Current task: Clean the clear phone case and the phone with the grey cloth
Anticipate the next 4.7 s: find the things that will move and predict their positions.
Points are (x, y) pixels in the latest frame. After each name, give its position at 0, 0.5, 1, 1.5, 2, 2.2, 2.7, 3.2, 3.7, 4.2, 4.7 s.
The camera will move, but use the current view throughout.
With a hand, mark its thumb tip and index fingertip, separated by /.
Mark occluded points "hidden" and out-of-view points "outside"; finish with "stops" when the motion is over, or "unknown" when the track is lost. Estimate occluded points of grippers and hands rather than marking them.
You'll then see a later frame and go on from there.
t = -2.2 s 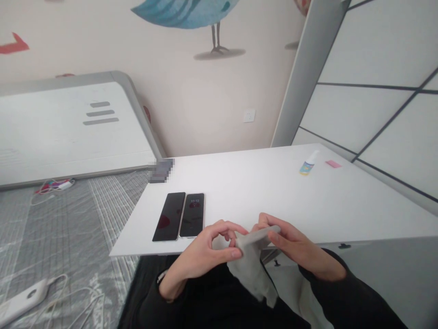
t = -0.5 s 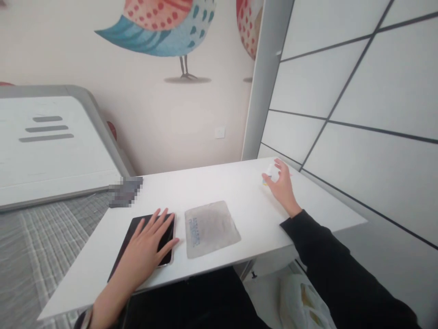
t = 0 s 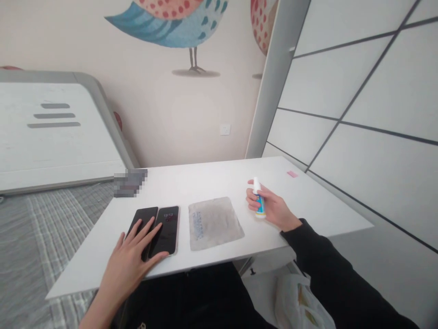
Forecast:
grey cleaning cloth: (215, 223) (215, 223) (215, 223) (215, 223) (215, 223) (220, 221) (237, 233) (233, 236) (239, 239) (211, 247) (203, 224)
small spray bottle: (259, 199) (238, 209) (229, 215) (232, 212) (274, 173) (283, 175) (278, 178) stops
lilac smartphone: (166, 230) (166, 230) (166, 230) (166, 230) (166, 230) (166, 230) (166, 230) (166, 230) (196, 236) (189, 238) (190, 252)
left hand: (164, 249)/(160, 225) (164, 249)/(160, 226) (160, 243)/(158, 228) (158, 241)/(158, 228) (177, 245)/(182, 231) (228, 249)/(217, 223) (251, 274)/(236, 229) (181, 257)/(177, 231) (202, 262)/(199, 240) (193, 258)/(179, 228) (199, 259)/(179, 228)
right hand: (255, 190)/(249, 188) (233, 211)/(224, 196) (225, 217)/(216, 211) (224, 213)/(218, 206) (265, 174)/(267, 171) (275, 171)/(277, 170) (288, 179)/(290, 174) (234, 271)/(227, 237) (256, 255)/(242, 251) (210, 210)/(203, 207) (197, 254)/(193, 230)

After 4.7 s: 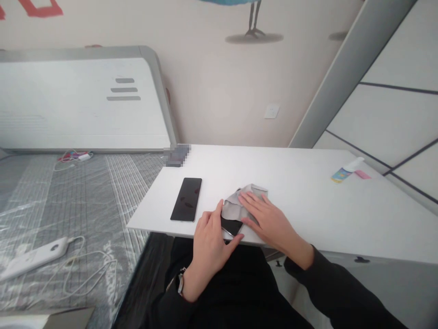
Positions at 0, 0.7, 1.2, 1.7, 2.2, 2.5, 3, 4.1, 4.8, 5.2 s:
grey cleaning cloth: (242, 203) (238, 216) (243, 211) (241, 208) (242, 210) (244, 204) (237, 218) (241, 223) (240, 202) (237, 219)
lilac smartphone: (232, 225) (248, 205) (229, 226) (233, 226) (233, 230) (233, 224) (250, 201) (246, 204) (234, 222) (249, 204)
right hand: (236, 228)/(232, 206) (237, 250)/(227, 216) (244, 254)/(234, 215) (235, 251)/(229, 210) (237, 244)/(230, 211) (236, 245)/(230, 211) (234, 239)/(226, 213) (239, 252)/(230, 214) (229, 237)/(226, 205) (231, 252)/(224, 212)

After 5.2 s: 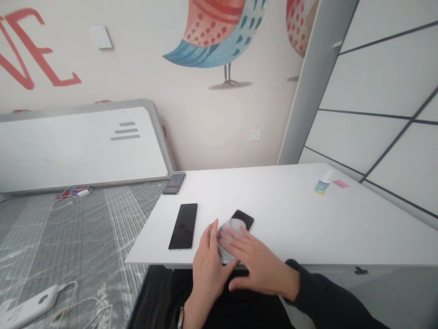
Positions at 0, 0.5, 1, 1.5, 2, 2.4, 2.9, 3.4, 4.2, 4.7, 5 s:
grey cleaning cloth: (231, 239) (245, 225) (239, 216) (236, 221) (235, 243) (252, 219) (283, 210) stops
lilac smartphone: (241, 222) (230, 237) (231, 235) (229, 240) (238, 224) (230, 233) (239, 235) (244, 260) (244, 276) (241, 277) (237, 265)
clear phone case: hidden hidden hidden hidden hidden hidden (244, 237) (250, 258) (250, 272) (246, 273) (242, 263)
left hand: (227, 253)/(216, 221) (233, 254)/(216, 220) (230, 252)/(215, 220) (229, 252)/(215, 220) (230, 254)/(215, 221) (229, 252)/(216, 221) (230, 251)/(228, 217) (228, 266)/(238, 226) (226, 275)/(244, 249) (225, 279)/(242, 252) (222, 269)/(235, 237)
right hand: (230, 275)/(220, 233) (243, 271)/(233, 233) (233, 266)/(228, 228) (226, 260)/(223, 227) (239, 279)/(228, 236) (253, 247)/(249, 219) (268, 228)/(260, 216) (265, 241)/(251, 244) (264, 268)/(259, 272) (261, 272)/(252, 271) (261, 256)/(247, 251)

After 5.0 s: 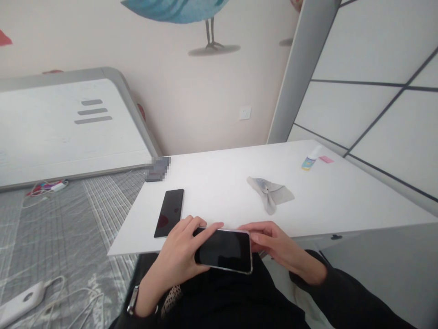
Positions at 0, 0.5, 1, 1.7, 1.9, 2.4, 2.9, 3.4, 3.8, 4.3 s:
grey cleaning cloth: (270, 193) (270, 193) (270, 193) (270, 193) (270, 193) (270, 193) (270, 193) (265, 190) (202, 253) (215, 220)
lilac smartphone: (223, 249) (218, 235) (218, 234) (223, 241) (224, 234) (219, 239) (183, 232) (211, 236) (210, 220) (225, 252)
clear phone case: (226, 250) (219, 234) (219, 234) (223, 244) (221, 237) (227, 234) (217, 205) (214, 200) stops
left hand: (209, 253)/(221, 223) (206, 244)/(211, 211) (204, 245)/(210, 212) (227, 259)/(215, 218) (232, 255)/(215, 209) (226, 252)/(219, 215) (156, 222)/(192, 201) (192, 213)/(219, 207) (205, 217)/(227, 214) (211, 215)/(234, 211)
right hand: (247, 239)/(234, 235) (237, 245)/(222, 223) (238, 245)/(222, 223) (238, 241)/(225, 235) (234, 233)/(223, 229) (232, 237)/(220, 234) (239, 193)/(238, 183) (267, 188)/(261, 179) (210, 282)/(200, 233) (217, 269)/(214, 213)

